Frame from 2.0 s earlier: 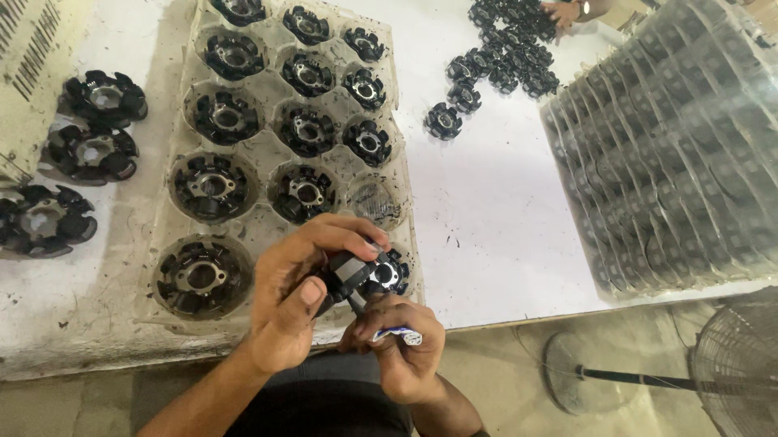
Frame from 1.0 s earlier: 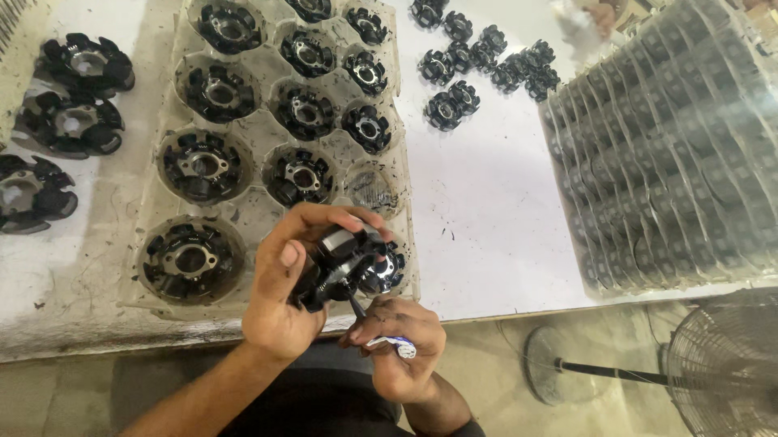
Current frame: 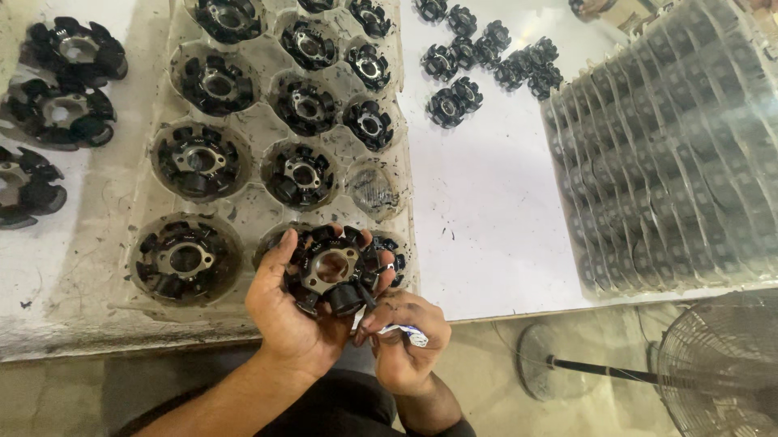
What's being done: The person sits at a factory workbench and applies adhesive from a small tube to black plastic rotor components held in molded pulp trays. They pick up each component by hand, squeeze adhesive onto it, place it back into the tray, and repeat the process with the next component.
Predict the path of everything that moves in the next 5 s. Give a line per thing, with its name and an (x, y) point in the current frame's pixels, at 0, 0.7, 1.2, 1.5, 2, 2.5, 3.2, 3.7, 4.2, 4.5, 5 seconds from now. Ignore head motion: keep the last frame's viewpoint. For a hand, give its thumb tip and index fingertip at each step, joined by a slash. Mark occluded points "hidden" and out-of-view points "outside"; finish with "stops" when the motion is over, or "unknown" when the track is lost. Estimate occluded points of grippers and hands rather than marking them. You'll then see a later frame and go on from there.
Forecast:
black rotor with metal hub: (332, 268) (361, 169) (374, 188) stops
black rotor with metal hub: (215, 84) (215, 84) (215, 84) (220, 83) (247, 116) (289, 255) (307, 289) (299, 287) (297, 274) (301, 270) (305, 279)
crumpled adhesive tube: (400, 329) (459, 301) (449, 280) (421, 278) (397, 265) (383, 299) (375, 343) (381, 351) (381, 348) (395, 331) (391, 343)
left hand: (286, 234)/(338, 232) (336, 129)/(350, 141) (310, 118)/(278, 119) (230, 109)/(197, 92) (265, 129)/(244, 140) (242, 254)/(284, 203) (316, 323)/(346, 266) (315, 310)/(349, 260) (284, 279)/(323, 238) (258, 255)/(306, 226) (269, 259)/(314, 237)
right hand: (384, 315)/(372, 323) (448, 300)/(436, 285) (439, 282)/(435, 263) (414, 280)/(401, 264) (383, 264)/(379, 249) (366, 295)/(353, 290) (360, 336)/(345, 339) (368, 346)/(353, 352) (366, 340)/(354, 349) (382, 327)/(373, 322) (378, 338)/(363, 343)

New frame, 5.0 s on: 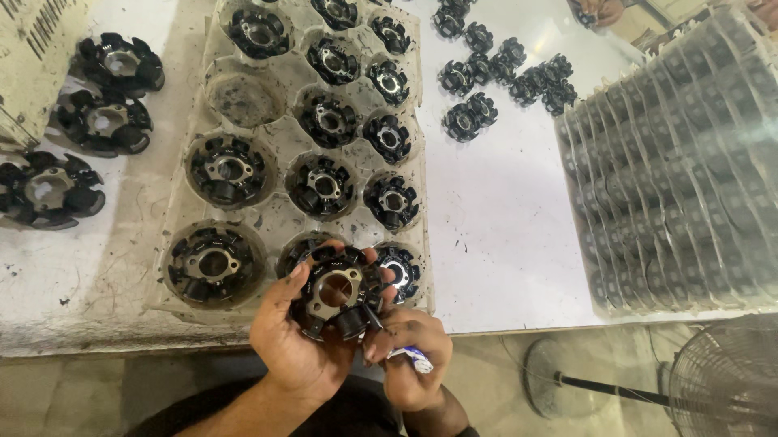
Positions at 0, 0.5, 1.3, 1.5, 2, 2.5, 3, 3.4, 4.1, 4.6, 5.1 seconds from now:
black rotor with metal hub: (336, 290) (335, 291) (235, 77) (255, 97) (246, 99) stops
black rotor with metal hub: (258, 32) (258, 32) (258, 32) (258, 32) (258, 32) (259, 32) (312, 165) (302, 270) (324, 340) (325, 330) (329, 317)
crumpled adhesive tube: (407, 353) (407, 348) (426, 310) (422, 306) (456, 285) (447, 299) (429, 311) (392, 359) (392, 380) (390, 389) (390, 389)
left hand: (295, 268)/(338, 248) (301, 263)/(340, 253) (197, 25)/(217, 36) (245, 56)/(254, 56) (245, 62)/(247, 49) (278, 52)/(253, 36) (320, 207)/(300, 151) (244, 260)/(304, 220) (323, 360)/(360, 303) (323, 348)/(359, 297) (319, 334)/(350, 287)
right hand: (394, 348)/(380, 352) (384, 341)/(374, 352) (452, 307)/(407, 301) (439, 309)/(408, 289) (454, 288)/(462, 275) (438, 302)/(428, 294) (416, 314)/(403, 304) (380, 361)/(361, 357) (380, 379)/(359, 383) stops

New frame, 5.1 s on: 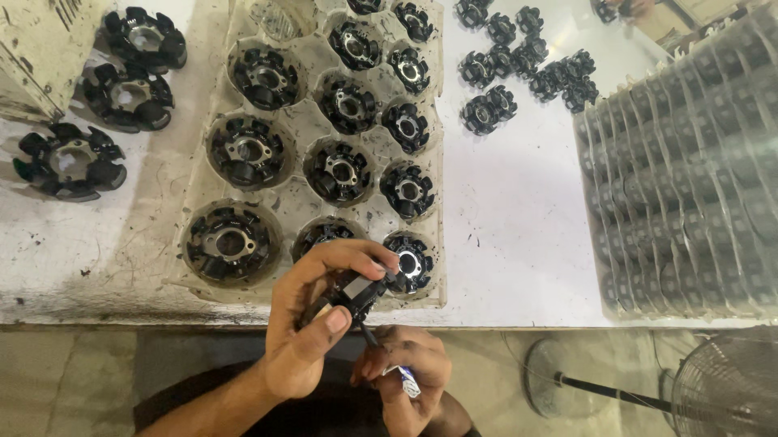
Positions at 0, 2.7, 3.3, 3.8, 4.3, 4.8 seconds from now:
black rotor with metal hub: (350, 299) hidden (279, 13) stops
black rotor with metal hub: (348, 106) (348, 106) (361, 158) (291, 234) (297, 271) (326, 297)
crumpled adhesive tube: (402, 376) (426, 329) (439, 321) (428, 337) (408, 332) (389, 358)
left hand: (339, 315)/(369, 271) (350, 49)/(339, 45) (360, 175)/(341, 169) (222, 239)/(287, 197) (247, 257)/(304, 221) (281, 277)/(336, 249)
right hand: (387, 365)/(373, 372) (417, 332)/(405, 324) (430, 320)/(420, 307) (437, 338)/(405, 330) (405, 335)/(391, 324) (381, 348)/(367, 342)

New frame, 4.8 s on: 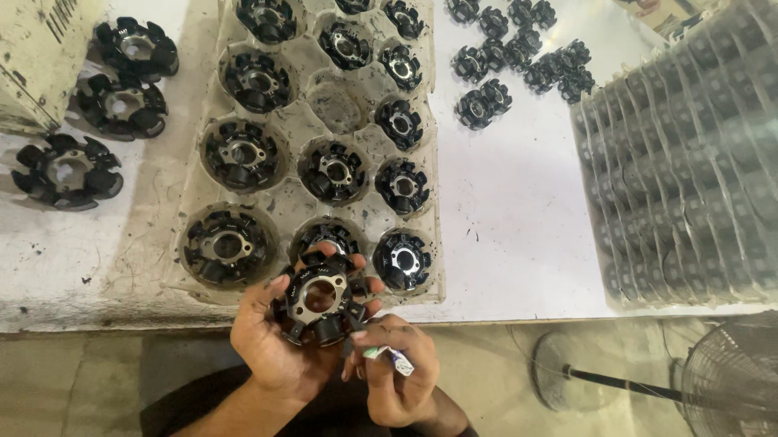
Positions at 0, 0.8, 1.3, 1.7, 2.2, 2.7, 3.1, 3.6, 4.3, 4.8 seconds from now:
black rotor with metal hub: (321, 297) (327, 297) (325, 292) (311, 278) (332, 312) (334, 317) (332, 313) (332, 309) (323, 256) (342, 108)
crumpled adhesive tube: (388, 356) (392, 361) (382, 354) (393, 356) (398, 377) (393, 377) (391, 384) (392, 385) (413, 372) (442, 339)
left hand: (277, 279)/(332, 249) (289, 278)/(338, 251) (282, 264)/(338, 242) (263, 277)/(330, 235) (322, 351)/(364, 292) (333, 350)/(372, 296) (332, 342)/(371, 290) (332, 337)/(368, 285) (293, 226)/(332, 207) (348, 70)/(344, 71)
right hand: (380, 346)/(366, 341) (378, 350)/(369, 357) (375, 341)/(360, 345) (389, 352)/(369, 346) (385, 365)/(367, 374) (379, 365)/(367, 375) (378, 370)/(367, 378) (378, 375)/(369, 381) (399, 367)/(387, 363) (442, 345)/(425, 329)

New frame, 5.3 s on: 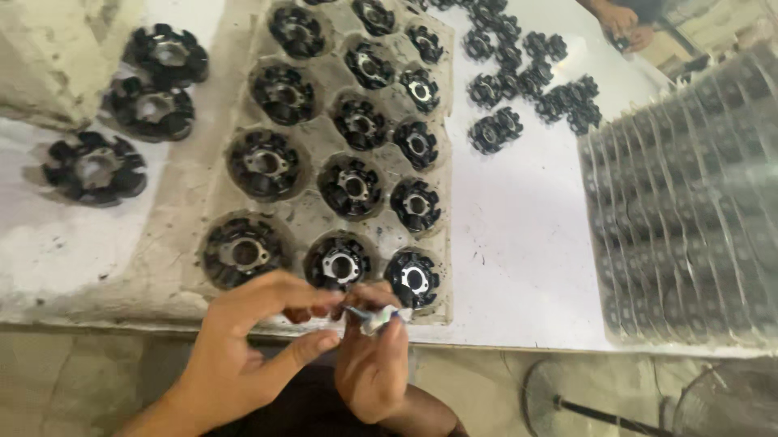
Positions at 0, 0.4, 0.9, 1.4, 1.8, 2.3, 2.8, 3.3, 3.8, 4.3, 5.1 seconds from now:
crumpled adhesive tube: (382, 318) (190, 396) (114, 430) (122, 436) (118, 405) (94, 419) (71, 411) (75, 410) (84, 397) (72, 304) hidden
left hand: (331, 335)/(329, 305) (168, 423)/(153, 401) outside/(95, 435) outside (101, 429)/(93, 422) outside/(60, 431) (68, 390)/(77, 409) (32, 403)/(44, 429) (36, 398)/(41, 411) outside outside
right hand: (396, 327)/(364, 295) (193, 404)/(191, 375) (123, 426)/(112, 414) (144, 424)/(130, 411) (135, 407)/(120, 402) (112, 415)/(95, 411) (67, 413)/(41, 417) (89, 407)/(74, 400) (95, 397)/(82, 389) (45, 300)/(43, 295) outside

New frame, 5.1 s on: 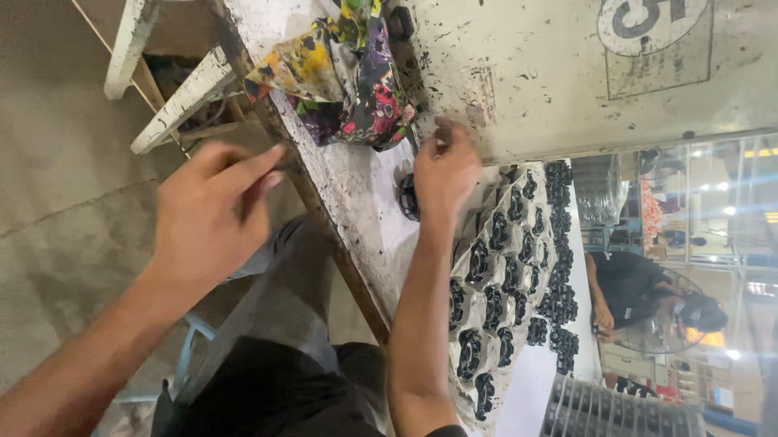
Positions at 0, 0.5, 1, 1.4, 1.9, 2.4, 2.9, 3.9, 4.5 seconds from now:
white and blue adhesive tube: hidden hidden (398, 247) (391, 311) (368, 341) (328, 321) (289, 297) (277, 300) (274, 323)
left hand: (270, 182)/(272, 162) (317, 109)/(311, 101) (377, 266)/(406, 237) (387, 326)/(392, 297) (361, 334)/(380, 317) (318, 306)/(291, 278) (281, 273)/(278, 263) (238, 192)/(239, 212) (231, 148)/(207, 113)
right hand: (430, 134)/(436, 114) (388, 135)/(404, 123) (396, 249)/(406, 237) (409, 338)/(396, 291) (370, 344)/(348, 328) (320, 328)/(334, 316) (295, 304)/(301, 291) (271, 309)/(278, 294) (269, 335)/(274, 317)

